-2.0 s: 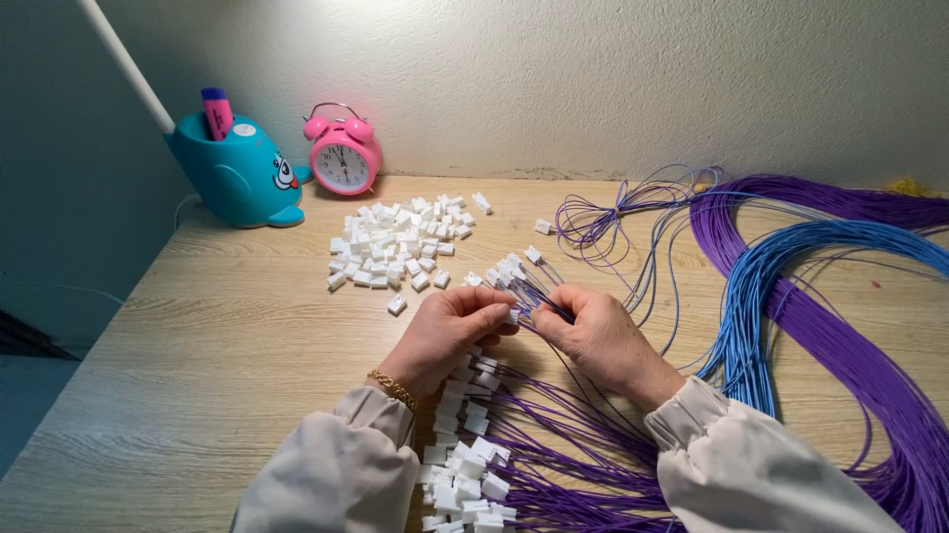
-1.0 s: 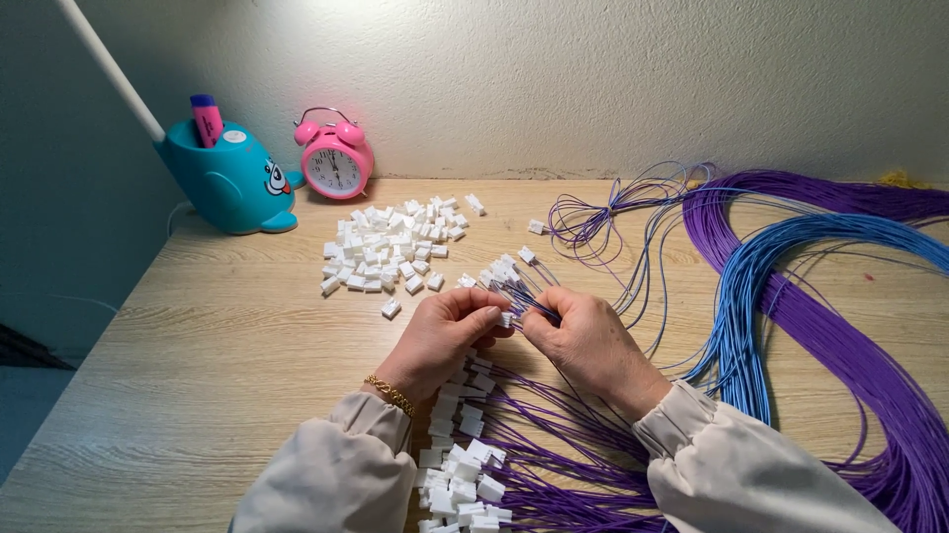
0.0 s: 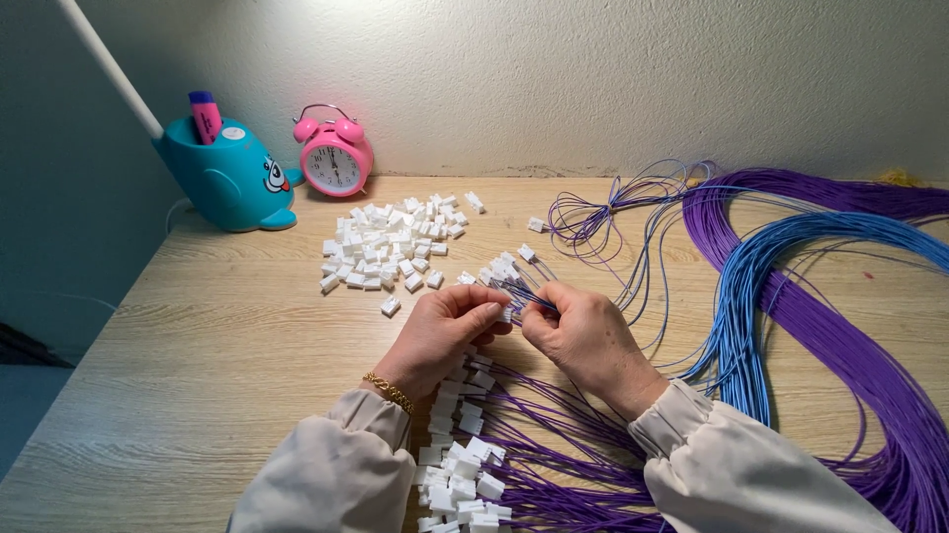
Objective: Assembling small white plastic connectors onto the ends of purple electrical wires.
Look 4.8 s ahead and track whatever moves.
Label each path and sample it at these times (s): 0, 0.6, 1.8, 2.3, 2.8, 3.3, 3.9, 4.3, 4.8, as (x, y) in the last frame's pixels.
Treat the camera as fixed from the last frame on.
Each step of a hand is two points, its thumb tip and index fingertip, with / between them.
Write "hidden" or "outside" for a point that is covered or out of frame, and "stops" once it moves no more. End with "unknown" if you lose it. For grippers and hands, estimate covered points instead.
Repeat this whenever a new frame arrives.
left hand: (501, 309)/(508, 298) (508, 318)/(511, 302) (475, 301)/(483, 288) (468, 342)/(483, 338) (491, 307)/(499, 293) (498, 306)/(503, 302) (485, 297)/(493, 291) stops
right hand: (528, 313)/(534, 324) (529, 315)/(537, 325) (530, 312)/(522, 320) (530, 301)/(519, 309) (522, 309)/(512, 318) (517, 313)/(517, 309) (525, 306)/(521, 317) stops

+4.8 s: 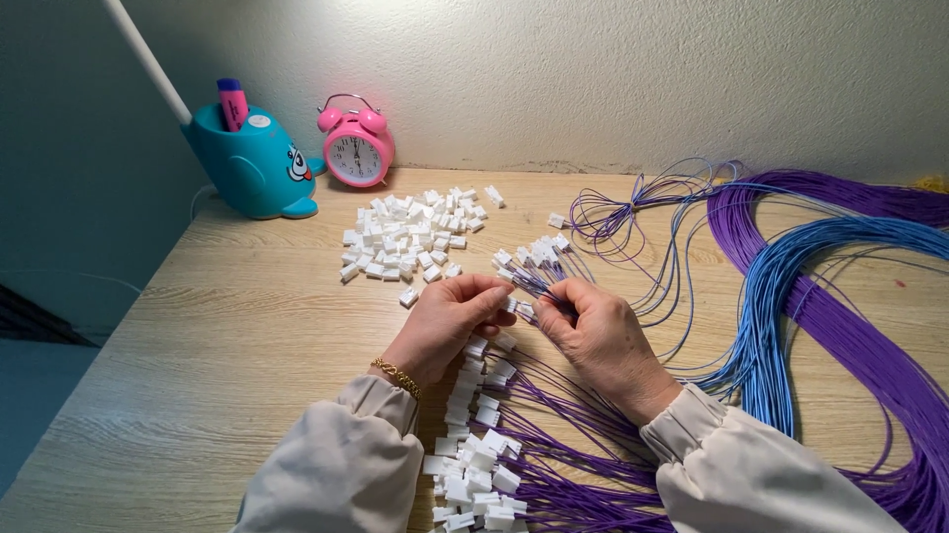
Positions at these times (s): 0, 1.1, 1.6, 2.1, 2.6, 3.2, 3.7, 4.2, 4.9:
left hand: (507, 291)/(511, 288) (508, 302)/(510, 285) (515, 344)/(517, 330) (521, 316)/(523, 301) (520, 314)/(525, 305) (510, 301)/(513, 282) (510, 303)/(515, 284) (513, 304)/(514, 285) (520, 307)/(517, 287)
right hand: (536, 308)/(542, 311) (559, 292)/(549, 296) (556, 286)/(550, 270) (545, 305)/(539, 316) (545, 309)/(543, 307) (550, 311)/(545, 312) (549, 308)/(549, 318) (548, 312)/(554, 326) (547, 315)/(552, 328)

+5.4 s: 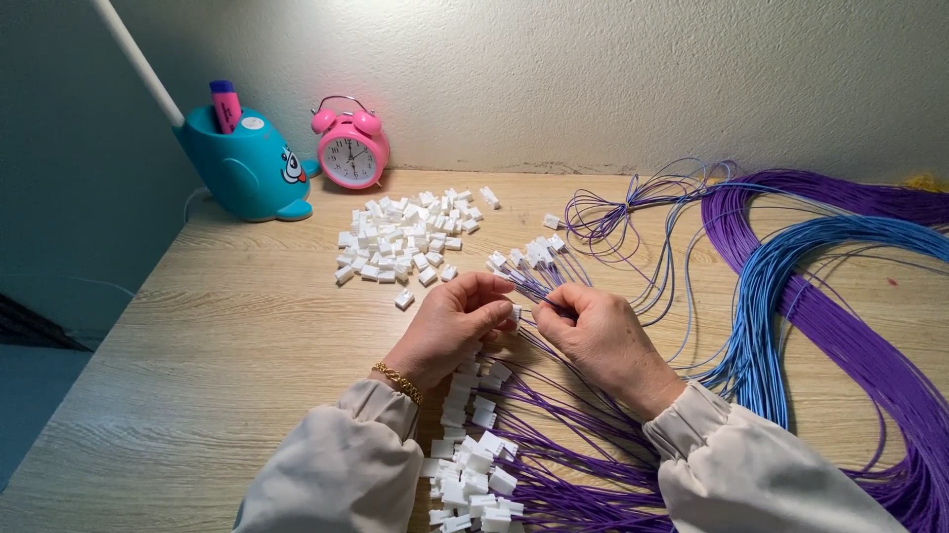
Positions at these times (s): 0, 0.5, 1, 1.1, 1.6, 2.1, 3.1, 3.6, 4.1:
left hand: (515, 308)/(513, 290) (518, 311)/(516, 289) (517, 308)/(512, 286) (510, 307)/(509, 289) (519, 299)/(517, 294) (506, 319)/(504, 294) (471, 345)/(477, 341) (496, 315)/(505, 301) (499, 304)/(509, 286)
right hand: (541, 316)/(546, 324) (537, 319)/(539, 324) (543, 295)/(537, 308) (546, 284)/(540, 286) (527, 312)/(516, 313) (528, 326)/(526, 327) (539, 312)/(540, 323) (543, 298)/(541, 306) (533, 313)/(537, 316)

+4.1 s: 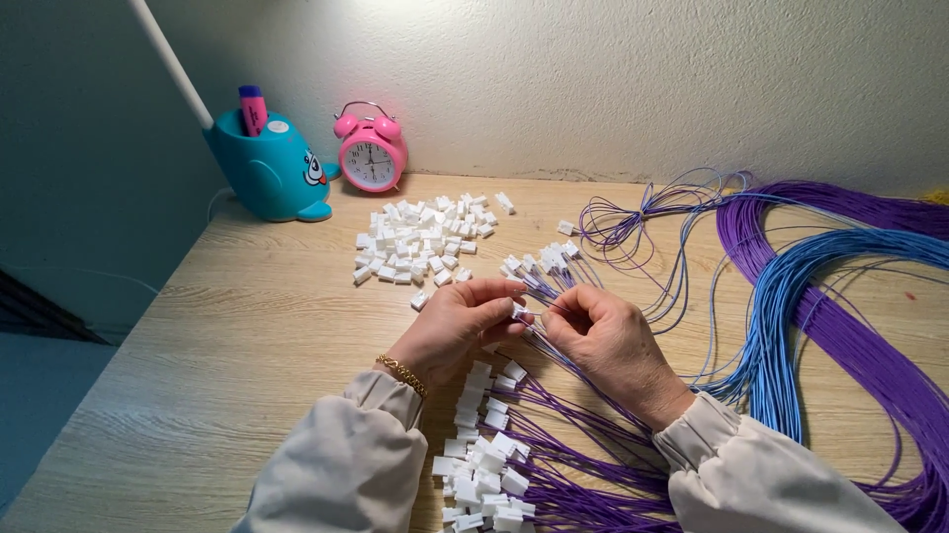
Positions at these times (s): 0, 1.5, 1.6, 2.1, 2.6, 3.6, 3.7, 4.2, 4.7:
white connector on a purple wire: hidden hidden hidden (492, 348) (504, 326) (513, 317) (512, 318) (514, 318) (521, 318)
left hand: (513, 308)/(523, 291) (526, 303)/(529, 292) (523, 300)/(522, 288) (488, 337)/(496, 317) (500, 336)/(507, 321) (508, 322)/(519, 310) stops
right hand: (547, 318)/(550, 321) (546, 314)/(543, 314) (548, 299)/(541, 300) (552, 326)/(532, 321) (544, 312)/(532, 308) (553, 333)/(559, 342) (554, 331)/(560, 340) (552, 326)/(562, 334) (547, 329)/(553, 336)

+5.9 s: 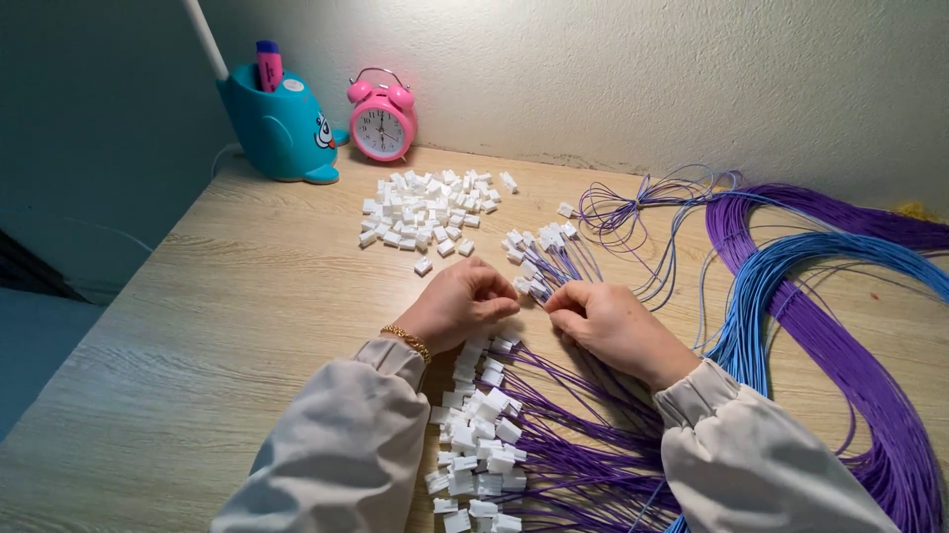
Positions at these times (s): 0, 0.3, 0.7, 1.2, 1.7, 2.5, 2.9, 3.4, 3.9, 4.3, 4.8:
bunch of blue and purple wires with white connectors: (547, 264) (558, 260) (554, 262) (554, 262) (554, 262) (554, 262) (547, 259) (575, 236) (599, 219) stops
small bunch of blue wires: hidden hidden hidden outside (628, 295) (546, 278) (551, 280) (582, 250) (598, 237) (550, 262) (547, 266)
left hand: (516, 309)/(514, 299) (517, 341)/(527, 332) (527, 342)/(524, 340) (525, 343)/(528, 342) (508, 330)/(513, 325) (516, 290)/(527, 288) (507, 299)/(518, 299) (505, 329)/(523, 333) (511, 287)/(523, 282) (527, 258)/(531, 250) (544, 274)/(543, 271)
right hand: (558, 316)/(549, 317) (573, 309)/(564, 304) (643, 451)/(622, 447) outside (638, 318)/(625, 343) (543, 300)/(544, 307) (534, 297)/(539, 292) (577, 266)/(585, 263) (596, 242)/(597, 243) (553, 273)/(551, 290) (550, 281)/(553, 293)

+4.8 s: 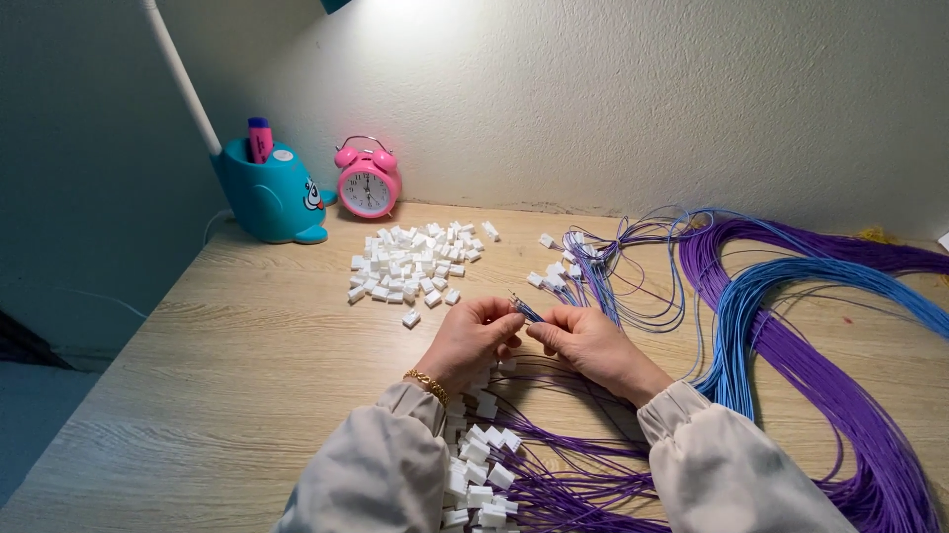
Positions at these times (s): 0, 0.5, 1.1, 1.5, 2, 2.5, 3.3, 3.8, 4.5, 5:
small bunch of blue wires: (529, 312) (554, 292) (552, 296) (550, 300) (550, 297) (546, 304) (547, 303) (544, 303) (538, 306) (561, 287)
white connector on a purple wire: hidden (511, 317) (506, 312) (508, 316) (508, 316) (511, 317) (511, 317) (514, 318) (515, 322) (546, 287)
left hand: (527, 320)/(526, 317) (506, 314)/(517, 303) (497, 294)/(512, 314) (503, 290)/(515, 319) (506, 290)/(516, 319) (510, 292)/(516, 320) (508, 294)/(517, 322) (509, 294)/(518, 317) (517, 298)/(521, 321) (521, 339)/(512, 326)
right hand: (534, 326)/(537, 337) (548, 308)/(549, 316) (543, 318)/(548, 323) (541, 320)/(546, 325) (544, 318)/(548, 325) (540, 316)/(546, 328) (541, 314)/(548, 329) (538, 319)/(545, 328) (533, 320)/(536, 335) (559, 301)/(555, 300)

